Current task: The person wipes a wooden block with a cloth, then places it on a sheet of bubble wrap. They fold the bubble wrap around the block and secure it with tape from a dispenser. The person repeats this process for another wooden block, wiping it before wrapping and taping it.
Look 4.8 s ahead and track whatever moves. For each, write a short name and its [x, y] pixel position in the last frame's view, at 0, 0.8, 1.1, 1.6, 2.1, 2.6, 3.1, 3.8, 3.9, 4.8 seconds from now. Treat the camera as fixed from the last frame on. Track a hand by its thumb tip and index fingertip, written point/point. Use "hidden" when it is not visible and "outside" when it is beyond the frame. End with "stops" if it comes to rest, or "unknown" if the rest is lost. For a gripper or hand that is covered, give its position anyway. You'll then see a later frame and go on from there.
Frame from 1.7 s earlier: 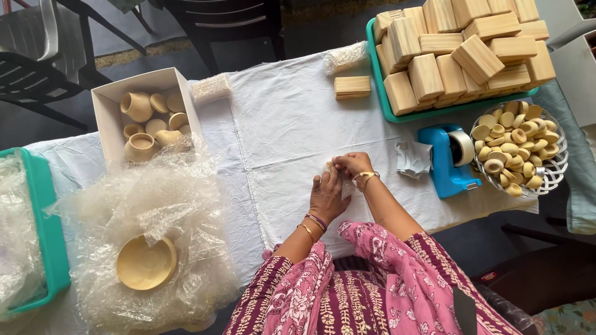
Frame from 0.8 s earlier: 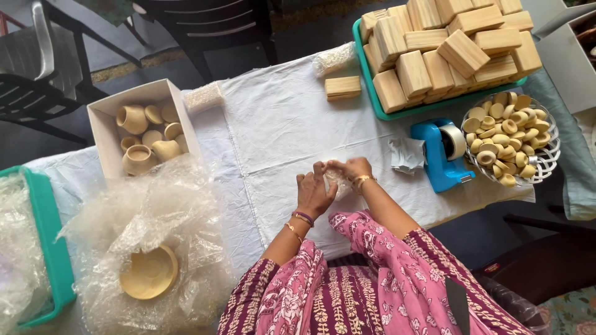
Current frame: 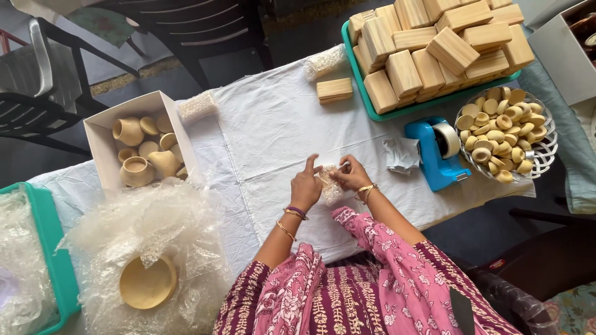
bubble-wrapped wooden block: [330, 186] [330, 193] [332, 191] [336, 194] [324, 173] [321, 174] stops
left hand: [316, 177]/[316, 157] [326, 185]/[319, 166] [325, 187]/[307, 164] [338, 187]/[321, 177] [316, 184]/[311, 162] [307, 186]/[310, 163] [318, 199]/[306, 157] [325, 180]/[296, 151] [329, 186]/[304, 153] [311, 189]/[308, 164]
right hand: [330, 173]/[338, 166] [334, 187]/[328, 170] [335, 190]/[334, 173] [349, 178]/[341, 171] [338, 173]/[340, 152] [342, 181]/[330, 161] [333, 182]/[329, 151] [348, 150]/[337, 143] [349, 150]/[336, 142] [334, 184]/[322, 162]

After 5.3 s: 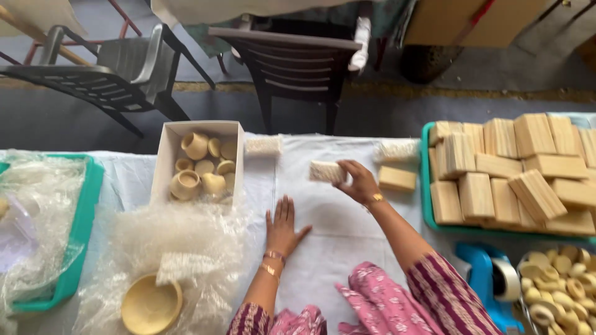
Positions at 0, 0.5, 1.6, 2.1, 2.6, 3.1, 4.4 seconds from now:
bubble-wrapped wooden block: [327, 171] [293, 145] [300, 148] stops
small white wiping cloth: hidden hidden hidden [466, 285] [442, 288] [345, 264] [380, 254]
wooden block box with swivel lid: [445, 202] [445, 202] [445, 202] [496, 231] [386, 286] [343, 265] [342, 275]
left hand: [313, 227]/[287, 199] [308, 224]/[286, 196] outside [467, 245]/[462, 191] [365, 286]/[387, 258] [340, 268]/[331, 250] [345, 275]/[332, 258]
right hand: [333, 185]/[337, 162] [304, 155]/[304, 134] [398, 235]/[399, 224] [439, 295]/[453, 282] [440, 291]/[437, 281] [336, 271]/[339, 253] [379, 254]/[376, 247]

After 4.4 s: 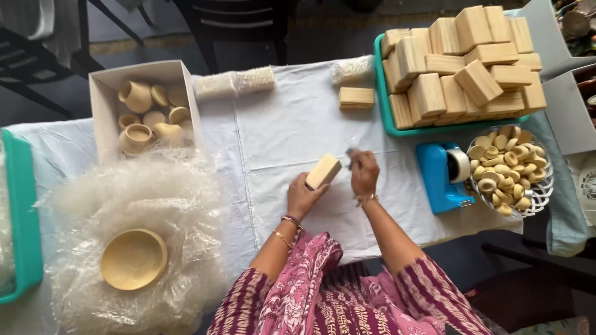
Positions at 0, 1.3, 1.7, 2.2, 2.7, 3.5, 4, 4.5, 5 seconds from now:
small white wiping cloth: [353, 156] [341, 173] [339, 180] [346, 177] [345, 144] [344, 166] [352, 131] [359, 139] [355, 145]
wooden block box with swivel lid: [322, 173] [340, 155] [343, 166] [351, 183] [363, 191] [356, 186] [375, 190] [375, 191] [371, 179]
left hand: [325, 187]/[310, 175] [317, 161]/[324, 152] [309, 167]/[326, 163] [322, 168]/[340, 165] [328, 174]/[348, 176] [322, 162]/[338, 159] [338, 172]/[352, 162] [352, 167]/[355, 156] [333, 150]/[347, 141]
right hand: [352, 161]/[348, 155] [352, 182]/[346, 173] [350, 182]/[342, 175] [356, 185]/[347, 179] [350, 152]/[343, 145] [352, 172]/[345, 165] [356, 136]/[352, 126] [367, 145]/[364, 133] [354, 164]/[350, 152]

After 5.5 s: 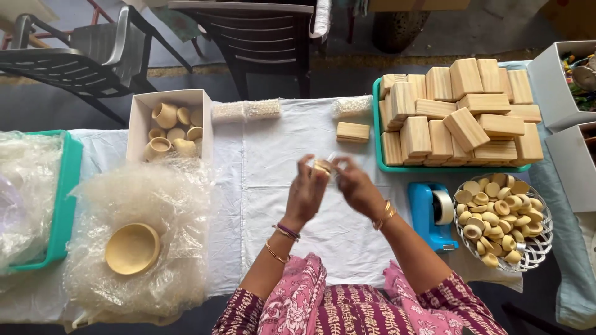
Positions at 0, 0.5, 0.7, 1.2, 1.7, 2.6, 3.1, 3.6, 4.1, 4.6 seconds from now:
small white wiping cloth: [334, 163] hidden hidden hidden [338, 221] [316, 165] [322, 166] [318, 181] [343, 164] [344, 135]
wooden block box with swivel lid: [320, 172] [311, 192] [311, 192] [302, 185] [302, 194] [312, 189] [315, 190] [311, 182] [305, 171] [310, 187]
left hand: [326, 172]/[313, 154] [304, 176]/[308, 171] [301, 169]/[308, 166] [282, 160]/[296, 159] [295, 168]/[305, 169] [296, 160]/[314, 162] [309, 164]/[317, 165] [294, 155]/[313, 157] [292, 150]/[305, 144] [288, 160]/[312, 160]
right hand: [335, 172]/[326, 151] [341, 191]/[321, 164] [334, 199]/[308, 176] [327, 205]/[316, 180] [327, 223]/[328, 200] [322, 186]/[311, 175] [322, 183]/[317, 176] [318, 202]/[312, 195] [349, 170]/[344, 169] [349, 148]/[349, 142]

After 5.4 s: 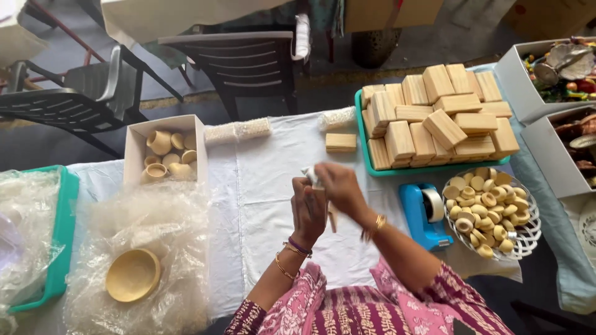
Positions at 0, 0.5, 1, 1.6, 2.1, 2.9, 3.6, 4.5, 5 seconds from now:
small white wiping cloth: [312, 174] [352, 196] [310, 196] [321, 168] [322, 194] [338, 200] [394, 207] stops
wooden block box with swivel lid: [323, 200] [297, 189] [302, 181] [309, 181] [310, 181] [324, 185] [320, 190] stops
left hand: [312, 184]/[312, 183] [262, 177]/[283, 167] [283, 171]/[313, 171] [303, 175]/[320, 171] [298, 170]/[317, 168] [329, 175]/[320, 165] [319, 203]/[315, 185] stops
right hand: [319, 168]/[317, 171] [363, 171]/[349, 173] [304, 213]/[293, 189] [321, 184]/[314, 155] [327, 200]/[320, 176] [345, 204]/[341, 181] [458, 186]/[472, 180] [484, 180]/[485, 184] [449, 196]/[460, 195]

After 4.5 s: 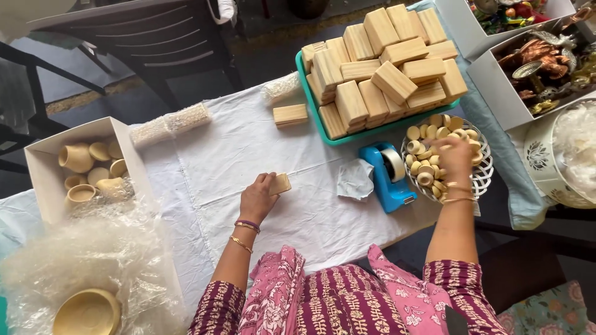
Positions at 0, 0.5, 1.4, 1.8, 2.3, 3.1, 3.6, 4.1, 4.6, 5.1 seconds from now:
wooden block box with swivel lid: [277, 184] [279, 182] [269, 189] [266, 192] [266, 187] [266, 190] [259, 187] stops
small round wooden knob lid: hidden hidden hidden hidden hidden hidden [269, 189] [257, 187] stops
small round wooden knob lid: hidden hidden [287, 201] [288, 197] [289, 191] [298, 186] [283, 195] [294, 188] [271, 186] [269, 186]
left hand: [278, 196]/[274, 174] [278, 193]/[273, 175] [262, 178]/[262, 176] [268, 203]/[261, 185] [263, 186]/[254, 177] [228, 190]/[212, 184] [276, 198]/[270, 188] [260, 193]/[256, 180] [259, 201]/[249, 185] [231, 205]/[212, 202]
right hand: [436, 142]/[438, 145] [406, 161]/[416, 158] [283, 204]/[280, 180] [288, 197]/[283, 194] [283, 198]/[275, 175] [285, 196]/[289, 172] [278, 178]/[267, 176] [294, 183]/[287, 184] [271, 187]/[272, 181] [270, 201]/[266, 174]

